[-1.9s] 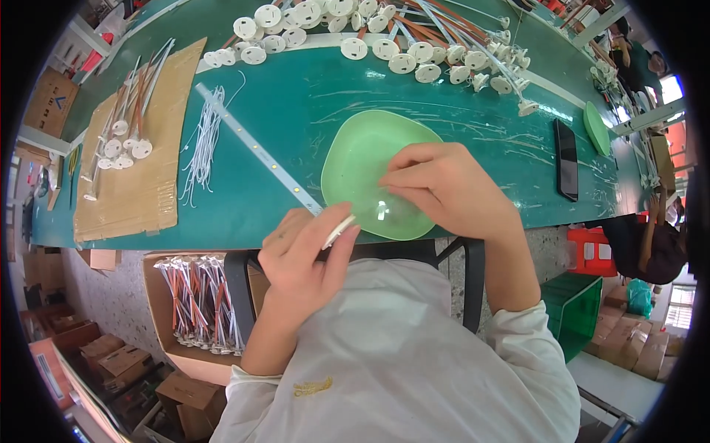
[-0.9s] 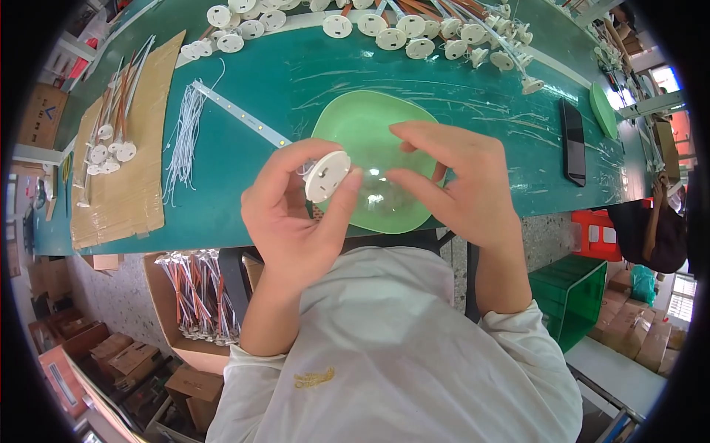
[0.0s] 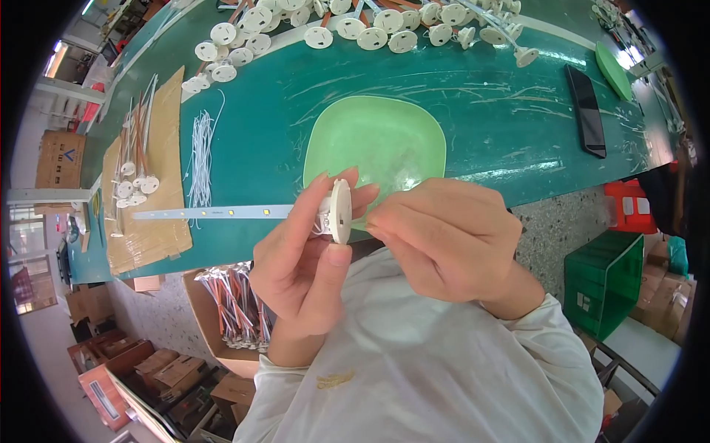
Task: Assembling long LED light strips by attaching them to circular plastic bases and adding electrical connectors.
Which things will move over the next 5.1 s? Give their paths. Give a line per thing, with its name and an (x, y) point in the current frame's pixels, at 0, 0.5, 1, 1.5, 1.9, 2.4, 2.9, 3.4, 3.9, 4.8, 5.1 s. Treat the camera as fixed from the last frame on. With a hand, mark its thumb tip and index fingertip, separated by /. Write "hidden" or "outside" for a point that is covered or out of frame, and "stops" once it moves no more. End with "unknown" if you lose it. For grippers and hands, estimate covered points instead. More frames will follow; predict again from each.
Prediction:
LED strip with round white base: (244, 212) (234, 232) (279, 192) (280, 179) (265, 180) (247, 173) (267, 171) (246, 209) (247, 235) (174, 225) (81, 171)
left hand: (336, 240)/(315, 167) (352, 253)/(332, 187) (331, 248)/(332, 196) (336, 241)/(338, 204) (356, 252)/(287, 204) (336, 232)/(275, 190) (351, 237)/(316, 202) (327, 289)/(302, 216) (345, 298)/(324, 231) (270, 261)/(253, 211) (116, 182)/(119, 175)
right hand: (386, 222)/(383, 214) (381, 244)/(368, 230) (368, 248)/(364, 235) (364, 240)/(359, 230) (375, 225)/(371, 220) (395, 183)/(393, 175) (385, 228)/(382, 224) (396, 247)/(399, 246) (378, 265)/(367, 263) (375, 242)/(363, 230) (484, 153)/(485, 146)

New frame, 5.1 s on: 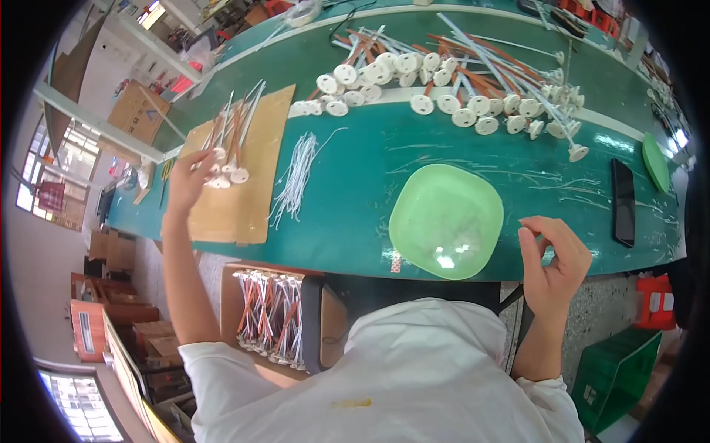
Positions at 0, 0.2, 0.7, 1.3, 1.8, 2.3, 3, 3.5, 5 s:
LED strip with round white base: (177, 132) (203, 156) (197, 173) stops
LED strip with round white base: (554, 114) (554, 114) (556, 119) (467, 211) (422, 199) (380, 229) (302, 198) (307, 192) (314, 247)
left hand: (209, 157)/(213, 153) (203, 160)/(198, 138) (328, 219)/(321, 204) (447, 318)/(469, 282) (434, 303)/(456, 276) (416, 344)/(430, 304) (355, 249)/(355, 208) (378, 248)/(373, 211) (358, 293)/(358, 234)
right hand: (530, 227)/(531, 222) (547, 205)/(549, 199) (575, 169)/(581, 150) (460, 316)/(466, 305) (463, 300)/(462, 297) (446, 320)/(443, 318) (458, 263)/(452, 253) (473, 231)/(472, 228) (437, 292)/(436, 289)

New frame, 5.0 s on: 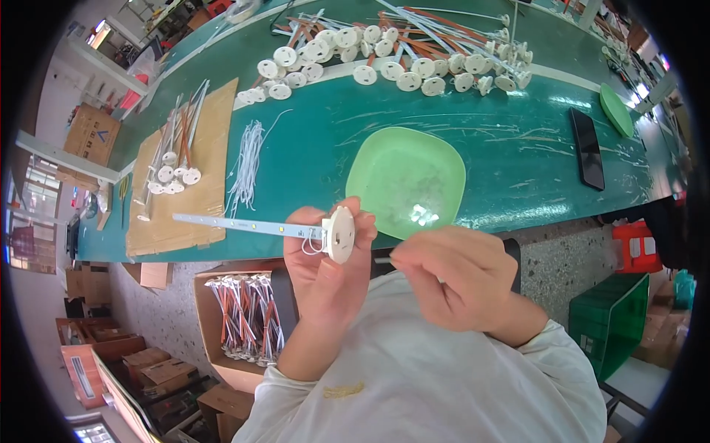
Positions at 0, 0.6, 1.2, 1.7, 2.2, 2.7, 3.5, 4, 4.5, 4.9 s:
LED strip with round white base: (263, 227) (277, 252) (283, 240) (278, 190) (121, 174) (149, 172) stops
LED strip with round white base: hidden hidden hidden hidden hidden hidden (276, 135) (383, 167) (278, 181) (286, 187)
left hand: (320, 271)/(310, 208) (374, 284)/(349, 243) (365, 281)/(351, 243) (378, 282)/(379, 234) (133, 196)/(134, 202) (256, 82)/(238, 61) (288, 242)/(271, 213) (371, 250)/(362, 227) (348, 293)/(371, 262) (328, 307)/(363, 287)
right hand: (406, 258)/(404, 254) (402, 263)/(397, 259) (386, 272)/(382, 264) (391, 272)/(391, 268) (527, 166)/(526, 164) (512, 170)/(514, 171) (424, 240)/(434, 227) (381, 260)/(385, 246) (371, 285)/(361, 275) (358, 301)/(352, 287)

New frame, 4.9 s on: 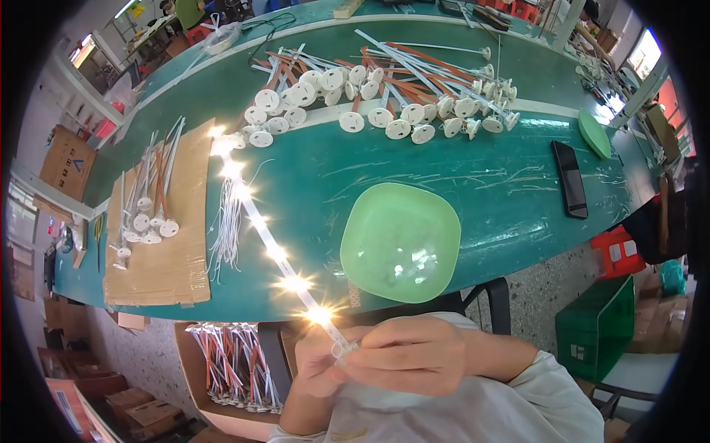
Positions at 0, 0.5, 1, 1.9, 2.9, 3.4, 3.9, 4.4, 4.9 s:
LED strip with round white base: (277, 255) (283, 228) (222, 209) (192, 266) (252, 328) (272, 371) (288, 361) (280, 322) (341, 304)
left hand: (336, 376)/(365, 349) (342, 355)/(359, 318) (307, 283)/(307, 247) (280, 296)/(292, 261) (241, 399)/(298, 331) (319, 421)/(298, 329) (344, 408)/(342, 343) (383, 407)/(396, 340) (387, 420)/(401, 361)
right hand: (366, 369)/(360, 359) (362, 345)/(350, 339) (379, 178)/(373, 170) (393, 233)/(397, 216) (369, 359)/(369, 352) (388, 361)/(392, 363) (380, 373)/(380, 362) (399, 368)/(396, 367) (404, 382)/(405, 380)

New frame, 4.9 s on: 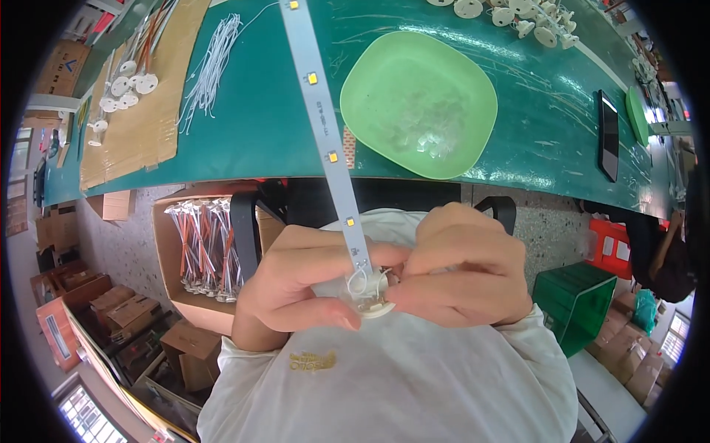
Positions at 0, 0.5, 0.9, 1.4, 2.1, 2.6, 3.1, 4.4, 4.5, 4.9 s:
LED strip with round white base: (331, 150) (338, 161) (323, 157) (310, 164) (104, 60) (110, 64) hidden hidden hidden hidden
LED strip with round white base: hidden hidden hidden hidden hidden hidden outside (326, 109) (296, 121) (316, 125)
left hand: (362, 339)/(397, 253) (363, 323)/(391, 263) (347, 300)/(404, 251) (352, 289)/(411, 244) (118, 107)/(136, 105) (124, 51)/(115, 43) outside (314, 271)/(349, 211) (322, 277)/(346, 215) (340, 277)/(392, 230)
right hand: (394, 286)/(400, 282) (387, 289)/(391, 287) (403, 283)/(403, 281) (403, 284)/(402, 280) (476, 183)/(488, 179) (518, 137)/(524, 133) (515, 146)/(522, 149) (372, 234)/(370, 225) (373, 242)/(382, 228) (383, 263)/(385, 261)

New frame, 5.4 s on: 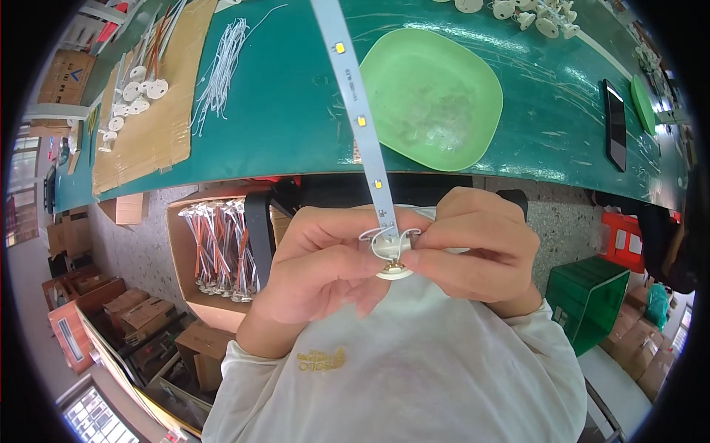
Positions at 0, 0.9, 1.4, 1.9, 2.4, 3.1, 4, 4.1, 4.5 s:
LED strip with round white base: (362, 122) (352, 102) (335, 91) (202, 127) (208, 127) (231, 136) (282, 164) (276, 167) (276, 176)
left hand: (366, 259)/(420, 216) (371, 248)/(396, 196) (329, 248)/(353, 192) (278, 230)/(288, 149) (327, 228)/(321, 160) (351, 210)/(324, 118) (386, 242)/(359, 148) (385, 244)/(355, 151) (386, 254)/(366, 167)
right hand: (410, 254)/(409, 257) (413, 225)/(435, 203) (378, 240)/(393, 216) (415, 124)/(402, 96) (404, 120)/(390, 113) (428, 184)/(429, 170) (414, 213)/(420, 205) (410, 213)/(416, 204) (406, 219)/(413, 212)

